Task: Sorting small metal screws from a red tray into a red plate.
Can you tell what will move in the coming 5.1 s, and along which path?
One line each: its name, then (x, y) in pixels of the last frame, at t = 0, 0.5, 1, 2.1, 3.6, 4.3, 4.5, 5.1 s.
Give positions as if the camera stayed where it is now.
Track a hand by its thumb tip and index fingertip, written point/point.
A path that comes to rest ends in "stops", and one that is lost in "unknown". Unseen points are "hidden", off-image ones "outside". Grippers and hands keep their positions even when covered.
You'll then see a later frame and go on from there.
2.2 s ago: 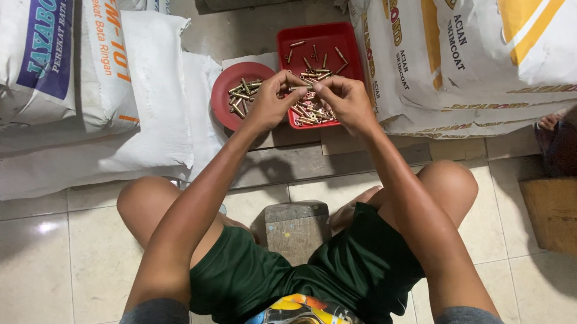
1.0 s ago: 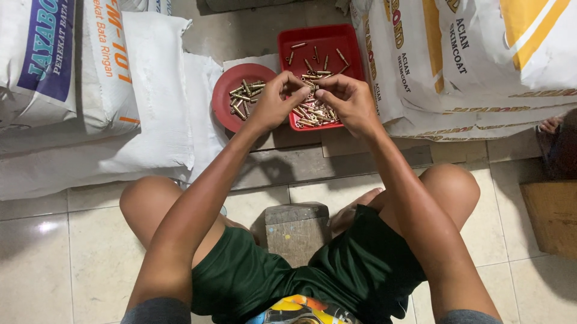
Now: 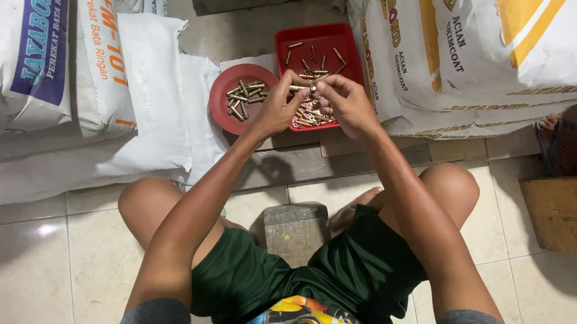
brass anchor bolt: (300, 88) (300, 87) (301, 87) (300, 84) (305, 85) (337, 57) hidden hidden
left hand: (309, 91)/(307, 87) (309, 89)/(308, 86) (308, 89)/(307, 84) (310, 83)/(308, 82) (306, 81)/(310, 80) (322, 59)/(312, 38) (316, 54)/(299, 16) (258, 78)/(243, 56)
right hand: (317, 85)/(317, 85) (311, 92)/(311, 84) (311, 88)/(310, 79) (327, 70)/(334, 52) (316, 90)/(314, 84) (356, 53)/(363, 42) (367, 53)/(398, 22) (270, 97)/(274, 69)

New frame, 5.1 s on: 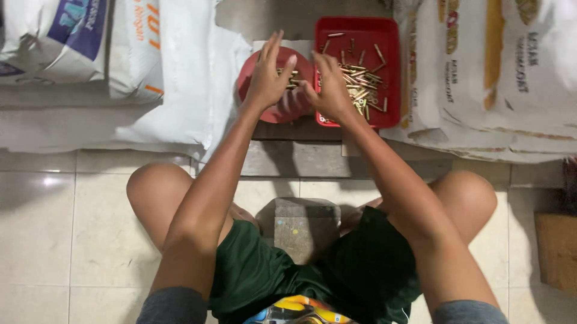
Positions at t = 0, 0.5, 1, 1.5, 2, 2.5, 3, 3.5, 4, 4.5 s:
brass anchor bolt: hidden hidden (282, 84) (332, 82) (329, 89) (328, 95) stops
left hand: (295, 57)/(282, 31) (263, 103)/(267, 93) (278, 86)/(279, 79) (326, 89)/(328, 83) (322, 93)/(326, 88) (321, 96)/(327, 94) (319, 94)/(326, 91) (318, 93)/(325, 89) (321, 92)/(323, 101) (329, 102)/(330, 94)
right hand: (303, 80)/(312, 50) (271, 100)/(272, 94) (285, 90)/(289, 85) (339, 78)/(337, 77) (338, 89)/(332, 90) (336, 95)/(333, 92) (337, 91)/(336, 84) (334, 96)/(336, 77) (324, 105)/(323, 92) (335, 96)/(332, 102)

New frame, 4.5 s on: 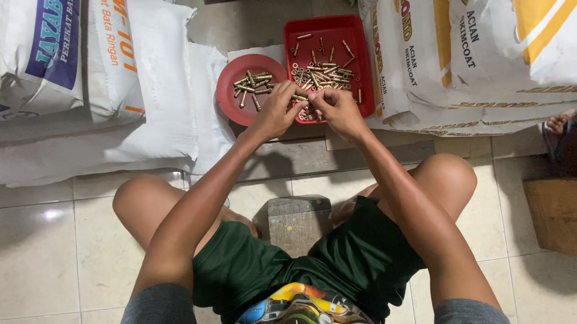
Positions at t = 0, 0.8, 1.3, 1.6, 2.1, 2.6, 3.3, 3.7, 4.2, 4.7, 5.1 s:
brass anchor bolt: (302, 98) (305, 95) (315, 81) (312, 78) (311, 77) (310, 79) stops
left hand: (307, 104)/(307, 96) (313, 102)/(312, 92) (318, 90)/(317, 80) (318, 83)/(315, 76) (317, 85)/(315, 76) (318, 86)/(318, 72) (311, 85)/(314, 70) (312, 87)/(315, 74) (314, 87)/(315, 72) (313, 86)/(313, 74) (311, 85)/(310, 76)
right hand: (311, 98)/(310, 104) (312, 95)/(310, 96) (324, 80)/(321, 84) (321, 77)/(322, 72) (322, 79)/(322, 81) (319, 81)/(320, 74) (321, 80)/(316, 79) (313, 85)/(314, 75) (318, 81)/(315, 81) (316, 80)/(316, 77) (317, 84)/(317, 73)

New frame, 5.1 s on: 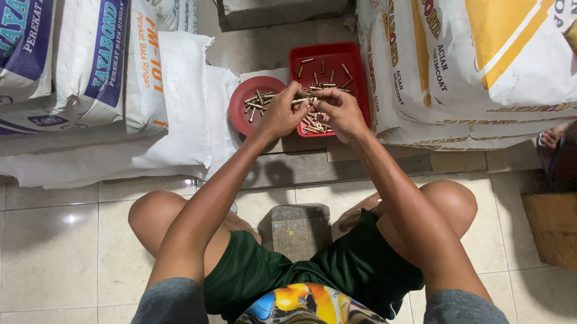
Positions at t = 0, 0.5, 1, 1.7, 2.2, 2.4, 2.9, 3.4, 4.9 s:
brass anchor bolt: (303, 100) (306, 93) (320, 87) (319, 88) (339, 71) hidden hidden hidden hidden
left hand: (307, 104)/(306, 96) (312, 96)/(314, 88) (322, 82)/(323, 87) (317, 77)/(323, 76) (321, 68)/(313, 44) (318, 63)/(310, 45) (261, 73)/(262, 66) (254, 123)/(258, 117) (302, 89)/(307, 93)
right hand: (312, 103)/(313, 94) (317, 88)/(318, 80) (325, 87)/(324, 79) (322, 89)/(322, 84) (357, 67)/(361, 57) (363, 67)/(365, 59) (297, 114)/(297, 99) (267, 128)/(266, 121) (315, 85)/(315, 81)

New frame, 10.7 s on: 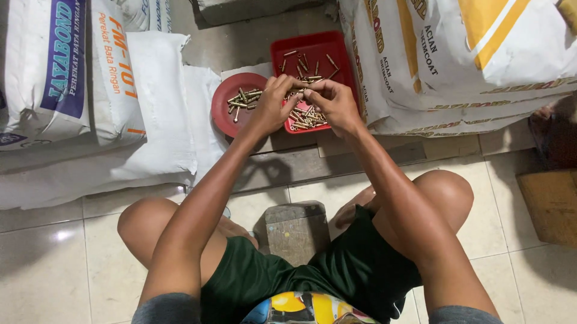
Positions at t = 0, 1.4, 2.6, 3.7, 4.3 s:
brass anchor bolt: (300, 91) (295, 85) (302, 85) (305, 84) (336, 73)
left hand: (301, 95)/(303, 86) (304, 93)/(302, 87) (298, 81)/(302, 83) (303, 84)/(308, 78) (294, 72)/(289, 58)
right hand: (304, 93)/(304, 89) (312, 85)/(313, 78) (309, 92)/(306, 82) (313, 87)/(312, 84) (346, 61)/(348, 87)

